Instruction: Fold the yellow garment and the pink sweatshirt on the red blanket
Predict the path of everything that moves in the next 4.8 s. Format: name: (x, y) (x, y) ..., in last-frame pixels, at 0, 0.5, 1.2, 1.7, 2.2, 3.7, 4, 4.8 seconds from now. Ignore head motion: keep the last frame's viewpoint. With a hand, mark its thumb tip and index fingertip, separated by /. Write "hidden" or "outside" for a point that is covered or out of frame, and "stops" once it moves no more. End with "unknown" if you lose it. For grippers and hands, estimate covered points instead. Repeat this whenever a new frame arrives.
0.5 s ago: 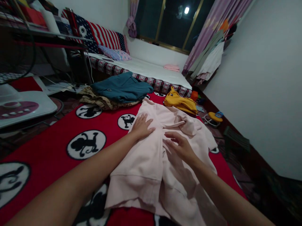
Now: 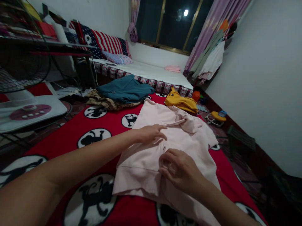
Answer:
pink sweatshirt: (172, 144) (172, 145) (173, 140) (172, 147) (170, 148) (173, 151) (172, 149) (170, 151)
left hand: (155, 138)/(164, 139) (144, 117)/(142, 115) (138, 157)/(143, 150) (118, 127)/(116, 126) (122, 131)/(117, 128) (130, 145)/(131, 146) (144, 142)/(148, 139) (140, 128)/(130, 132)
right hand: (163, 170)/(161, 165) (154, 174)/(148, 174) (161, 148)/(156, 141) (141, 167)/(139, 151) (123, 177)/(121, 172) unknown

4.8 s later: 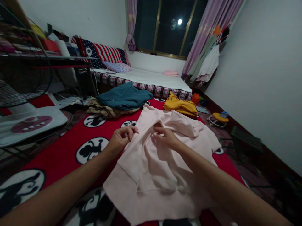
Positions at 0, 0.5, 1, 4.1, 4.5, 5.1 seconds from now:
pink sweatshirt: (170, 158) (168, 157) (170, 149) (169, 154) (168, 147) (169, 144)
left hand: (138, 135)/(128, 140) (147, 153)/(147, 145) (126, 196)/(137, 170) (161, 155)/(159, 157) (158, 144)/(157, 134) (158, 144)/(158, 133)
right hand: (155, 135)/(153, 133) (154, 116)/(152, 120) (157, 190)/(147, 169) (176, 114)/(173, 115) unknown

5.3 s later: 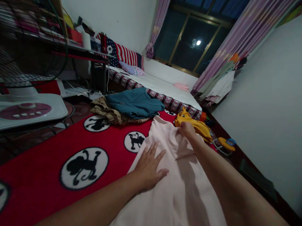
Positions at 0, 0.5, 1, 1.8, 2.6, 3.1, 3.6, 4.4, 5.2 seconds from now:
pink sweatshirt: (177, 176) (170, 174) (169, 174) (183, 191) (178, 185) (177, 180) (178, 178) (175, 170) (175, 168)
left hand: (166, 169)/(165, 150) (149, 145)/(149, 136) (142, 140)/(143, 137) (142, 141)/(143, 138) (157, 160)/(161, 151) (157, 163)/(160, 147) (160, 166)/(162, 153) stops
right hand: (180, 127)/(180, 126) (162, 124)/(163, 123) (159, 117)/(160, 111) (162, 200)/(149, 190) (183, 151)/(177, 146) (182, 137)/(186, 138) (186, 137)/(184, 135) (163, 118)/(167, 115) (167, 116)/(165, 112)

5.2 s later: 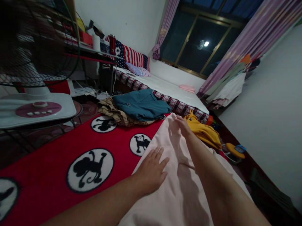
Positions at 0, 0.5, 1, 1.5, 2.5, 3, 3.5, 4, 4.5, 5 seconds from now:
pink sweatshirt: (182, 176) (180, 183) (186, 209) outside outside (189, 219) (184, 216) (197, 205) (191, 194) (180, 182)
left hand: (168, 173)/(170, 158) (167, 172)/(167, 150) (166, 171)/(166, 154) outside/(150, 218) outside (173, 180)/(176, 167) (173, 177)/(175, 164) (148, 136)/(149, 135) (157, 140)/(157, 133) (173, 127)/(170, 121)
right hand: (174, 119)/(172, 115) (164, 132)/(165, 124) (179, 162)/(176, 158) outside outside (227, 187)/(227, 187) unknown

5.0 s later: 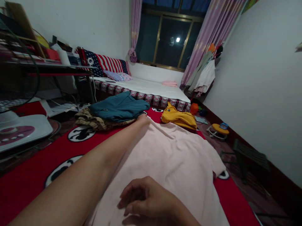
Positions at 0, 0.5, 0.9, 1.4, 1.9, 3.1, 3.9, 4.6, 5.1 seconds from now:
pink sweatshirt: (165, 166) (165, 172) (165, 168) (168, 163) (167, 160) (162, 183) (163, 175) (171, 167) (167, 174)
left hand: (151, 121)/(149, 116) (150, 123)/(150, 116) (153, 135)/(150, 127) (154, 135)/(151, 128) (154, 136)/(152, 129) (143, 157)/(144, 144) unknown
right hand: (124, 217)/(121, 203) (153, 161)/(151, 160) (162, 147)/(161, 144) (174, 126)/(176, 127) (174, 128)/(174, 124) (167, 164)/(164, 148) (127, 200)/(122, 189) (126, 202)/(122, 186) (140, 185)/(136, 182)

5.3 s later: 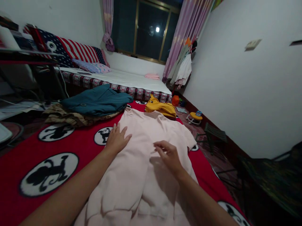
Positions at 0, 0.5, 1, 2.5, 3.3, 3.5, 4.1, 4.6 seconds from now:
pink sweatshirt: (149, 162) (153, 162) (150, 162) (140, 169) (132, 162) (135, 159) (139, 150) (137, 152)
left hand: (130, 135)/(127, 127) (127, 133)/(126, 128) (130, 134)/(134, 132) (128, 114)/(133, 113) (139, 134)/(142, 130) (150, 144)/(150, 134) (148, 140)/(149, 137) (141, 132)/(143, 120)
right hand: (157, 148)/(153, 147) (190, 145)/(194, 146) (208, 124)/(204, 123) (180, 172)/(177, 158) outside/(134, 212) (148, 197)/(145, 191) (150, 116)/(147, 113) (151, 129)/(147, 129)

